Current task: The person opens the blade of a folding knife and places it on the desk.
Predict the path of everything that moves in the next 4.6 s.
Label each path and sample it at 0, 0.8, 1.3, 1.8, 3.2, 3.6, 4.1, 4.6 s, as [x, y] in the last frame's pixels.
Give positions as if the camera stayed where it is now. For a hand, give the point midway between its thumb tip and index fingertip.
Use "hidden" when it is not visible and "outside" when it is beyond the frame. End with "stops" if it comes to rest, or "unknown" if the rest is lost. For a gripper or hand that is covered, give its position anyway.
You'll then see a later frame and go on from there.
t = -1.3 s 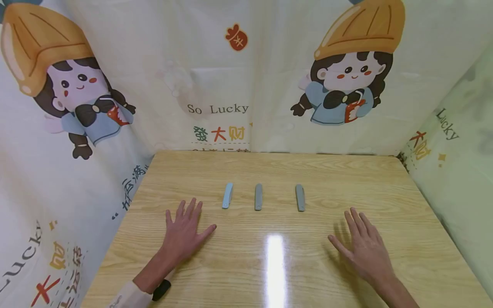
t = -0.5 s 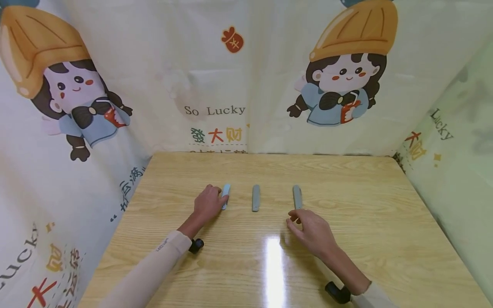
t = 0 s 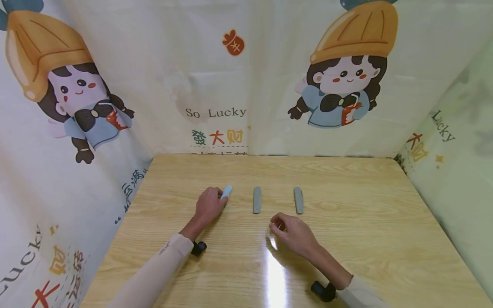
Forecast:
light blue folding knife: [226, 194] [229, 198] [239, 204] [249, 211] [254, 221] [252, 229] stops
left hand: [223, 198] [228, 198] [239, 204] [249, 209] [255, 217] stops
right hand: [270, 227] [263, 219] [257, 211] [254, 206] [257, 213] [256, 220] stops

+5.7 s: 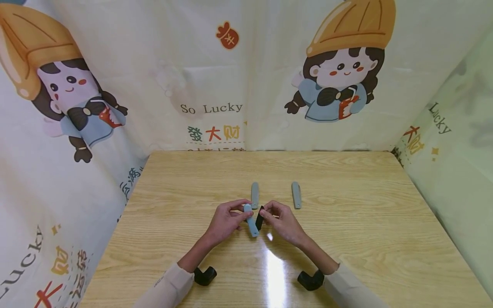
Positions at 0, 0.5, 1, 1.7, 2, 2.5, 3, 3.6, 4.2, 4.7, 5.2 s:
light blue folding knife: [251, 223] [251, 222] [251, 220] [251, 217] [251, 217] [262, 223] [263, 230] [263, 230] [263, 229] [260, 226] [259, 224]
left hand: [252, 210] [249, 208] [245, 205] [241, 202] [239, 202] [258, 224] [258, 230] [260, 229] [257, 231] [254, 232] [253, 231]
right hand: [260, 215] [264, 214] [268, 212] [273, 209] [274, 209] [280, 207] [277, 211] [277, 211] [281, 212] stops

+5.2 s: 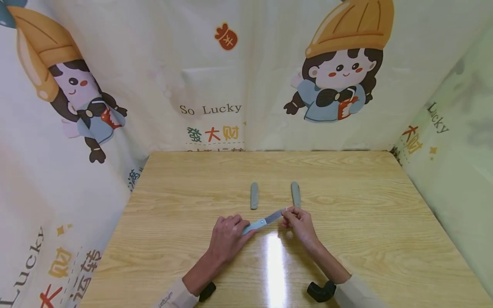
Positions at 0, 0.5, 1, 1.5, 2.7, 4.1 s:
light blue folding knife: [258, 225] [254, 221] [252, 214] [240, 200] [236, 198] [234, 194]
left hand: [252, 232] [245, 228] [249, 219] [239, 203] [238, 187] [259, 193]
right hand: [283, 215] [277, 210] [282, 208] [284, 219] [278, 228] [276, 216]

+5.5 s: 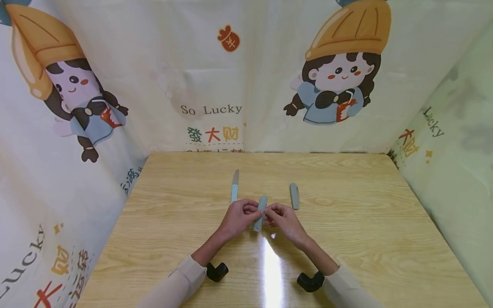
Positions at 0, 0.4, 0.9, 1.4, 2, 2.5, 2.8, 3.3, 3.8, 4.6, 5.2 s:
gray folding knife: [260, 214] [261, 219] [261, 219] [261, 219] [258, 219] [257, 219] [258, 220] [258, 222] [268, 231] [264, 231] [263, 231]
left hand: [261, 211] [263, 215] [261, 213] [261, 214] [257, 213] [255, 213] [257, 210] [253, 209] [262, 230] [256, 230] [253, 232]
right hand: [264, 213] [265, 217] [267, 217] [267, 217] [269, 217] [272, 217] [272, 219] [275, 220] stops

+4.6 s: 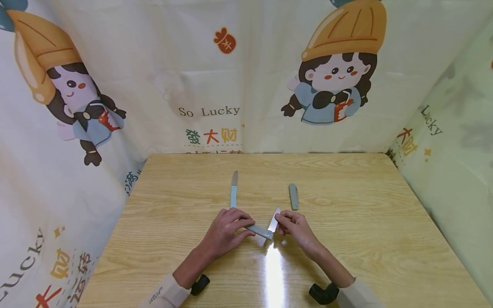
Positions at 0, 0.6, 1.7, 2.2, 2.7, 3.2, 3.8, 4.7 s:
gray folding knife: [263, 232] [261, 232] [258, 228] [255, 224] [255, 224] [262, 217] [259, 200] [256, 196]
left hand: [254, 231] [252, 233] [248, 233] [245, 230] [247, 232] [252, 226] [254, 209] [257, 203]

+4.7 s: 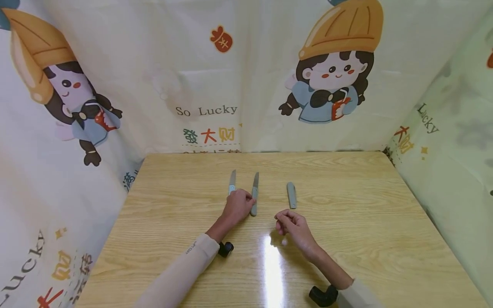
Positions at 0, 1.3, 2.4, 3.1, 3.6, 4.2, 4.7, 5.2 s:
gray folding knife: [291, 195] [291, 195] [291, 195] [289, 197] [287, 201] [276, 210] [272, 213] [270, 213]
left hand: [255, 202] [255, 194] [240, 198] [237, 203] [249, 209] [265, 212] [270, 211] [270, 212]
right hand: [277, 219] [287, 212] [294, 199] [290, 197] [288, 200] [276, 209] [271, 213] [273, 205]

